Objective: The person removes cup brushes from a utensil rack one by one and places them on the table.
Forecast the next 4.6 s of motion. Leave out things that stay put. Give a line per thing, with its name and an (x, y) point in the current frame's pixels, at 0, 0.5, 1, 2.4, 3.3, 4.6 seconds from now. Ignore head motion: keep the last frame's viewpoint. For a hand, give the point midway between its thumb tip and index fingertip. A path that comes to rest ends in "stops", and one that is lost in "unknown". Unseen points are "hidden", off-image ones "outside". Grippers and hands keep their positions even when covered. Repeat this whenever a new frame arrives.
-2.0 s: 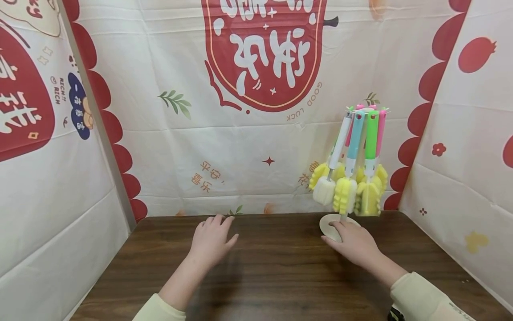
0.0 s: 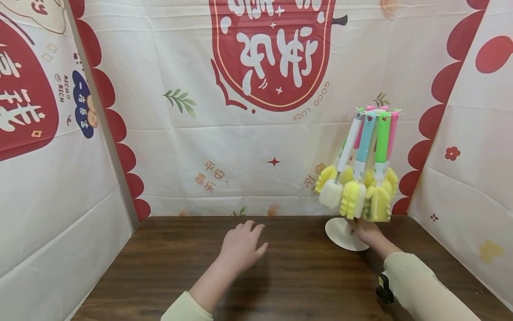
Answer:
white rack with hanging cup brushes: hidden hidden (364, 181) (367, 195) stops
white-handled white sponge brush: hidden hidden (344, 168) (348, 179) stops
blue-handled yellow and white sponge brush: hidden hidden (361, 170) (367, 183) stops
left hand: (272, 235) (275, 236) (281, 237) (301, 241) (305, 225) (329, 209)

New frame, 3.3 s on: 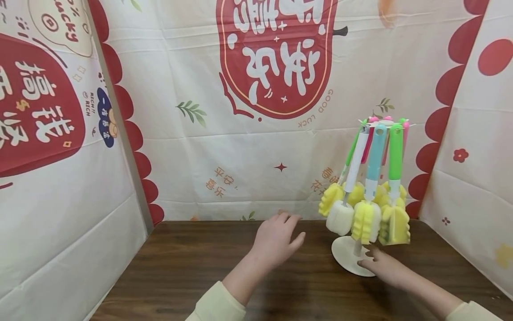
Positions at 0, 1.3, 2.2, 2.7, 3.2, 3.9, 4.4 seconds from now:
left hand: (310, 226) (333, 211) (345, 208) (348, 212) (352, 214) stops
right hand: (367, 250) (363, 217) (382, 152) (383, 134) (383, 130) (388, 124) (389, 124)

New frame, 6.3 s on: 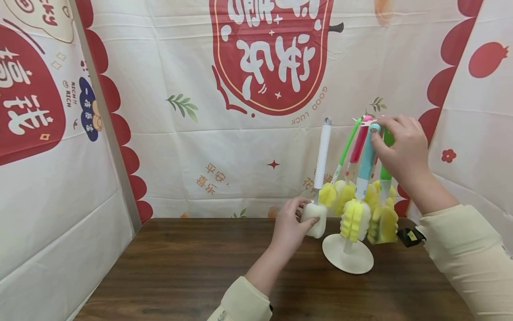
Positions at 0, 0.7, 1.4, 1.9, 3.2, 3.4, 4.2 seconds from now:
white-handled white sponge brush: (319, 180) (293, 185) (260, 192) (231, 206) (183, 227) (176, 231) (150, 247)
left hand: (323, 211) (298, 215) (262, 222) (231, 235) (184, 253) (176, 255) (150, 269)

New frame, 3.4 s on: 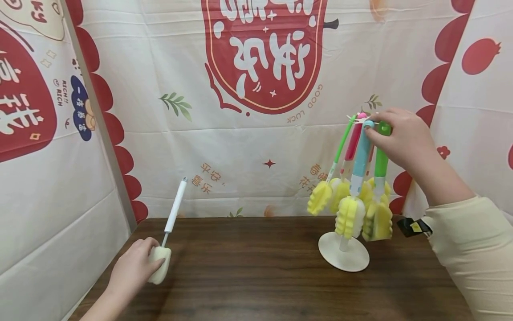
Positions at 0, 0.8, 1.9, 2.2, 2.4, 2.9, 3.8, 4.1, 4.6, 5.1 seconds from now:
white-handled white sponge brush: (168, 230) (143, 247) (138, 264) stops
left hand: (169, 254) (144, 268) (139, 279) (139, 277) (139, 277) (139, 275) (155, 257) (174, 250) (205, 237) (229, 234)
right hand: (377, 125) (379, 127) (379, 125) (379, 126) (379, 125) (379, 125) (380, 125) (380, 124) (388, 123) (388, 123)

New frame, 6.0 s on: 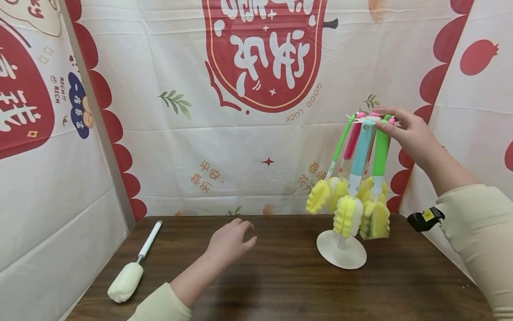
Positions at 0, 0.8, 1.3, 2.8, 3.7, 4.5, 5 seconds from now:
blue-handled yellow and white sponge brush: (354, 180) (354, 179) (352, 180) (334, 179) stops
left hand: (262, 236) (268, 238) (275, 238) (288, 235) (307, 226) (324, 213) (331, 209)
right hand: (383, 116) (377, 117) (376, 118) (364, 118) (367, 124) stops

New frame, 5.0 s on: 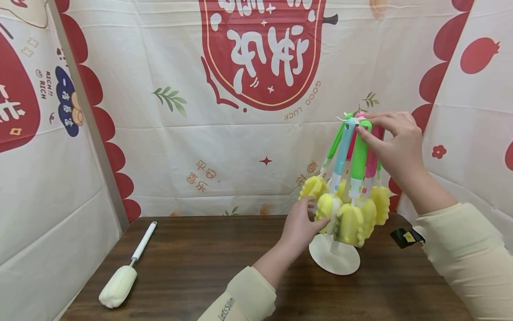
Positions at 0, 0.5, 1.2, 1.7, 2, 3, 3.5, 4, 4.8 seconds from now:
blue-handled yellow and white sponge brush: (335, 180) (335, 180) (332, 180) (330, 180) (327, 179) (314, 180) (299, 184) (275, 183) (234, 194)
left hand: (331, 210) (334, 208) (325, 212) (323, 211) (321, 209) (305, 212) (290, 217) (269, 217) (229, 227)

